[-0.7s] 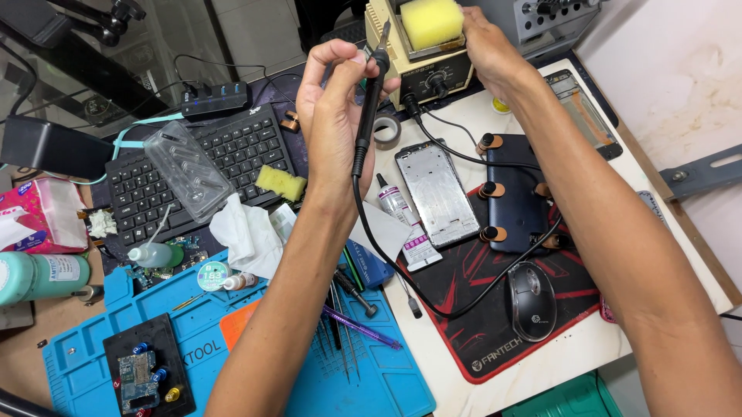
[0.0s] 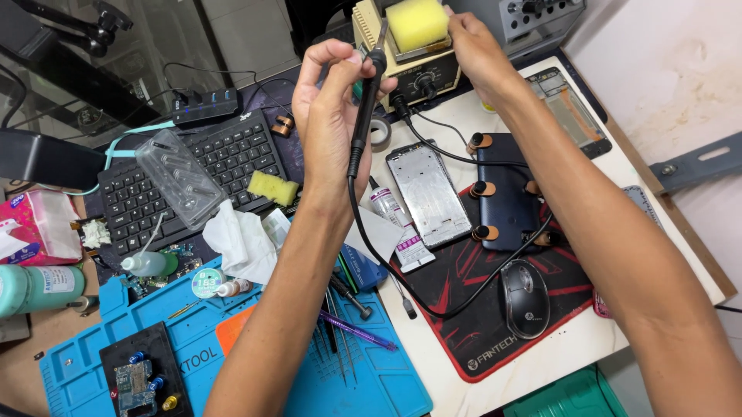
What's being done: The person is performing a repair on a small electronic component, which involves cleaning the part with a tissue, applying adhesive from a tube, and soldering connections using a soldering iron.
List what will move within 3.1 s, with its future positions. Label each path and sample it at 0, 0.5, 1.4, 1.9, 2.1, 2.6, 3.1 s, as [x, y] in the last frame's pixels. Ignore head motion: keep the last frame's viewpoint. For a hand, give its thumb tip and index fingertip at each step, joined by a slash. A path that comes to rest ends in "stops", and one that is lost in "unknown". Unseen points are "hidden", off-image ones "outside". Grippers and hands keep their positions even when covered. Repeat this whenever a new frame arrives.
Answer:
black soldering iron: [366, 102] [366, 123] [268, 386] [277, 402] [314, 346] [306, 313] [311, 327]
tiny electronic component: [361, 54] [360, 73] hidden hidden outside [231, 336] [217, 305]
left hand: [358, 55]/[347, 55] [356, 76]/[346, 75] [237, 311]/[236, 325] outside outside [239, 341]/[236, 341] [220, 314]/[225, 299]
right hand: [448, 16]/[437, 17] [489, 36]/[481, 9] [331, 405]/[368, 312] [331, 404]/[334, 396] [334, 381]/[342, 386] [326, 344]/[321, 308] [322, 347]/[336, 344]

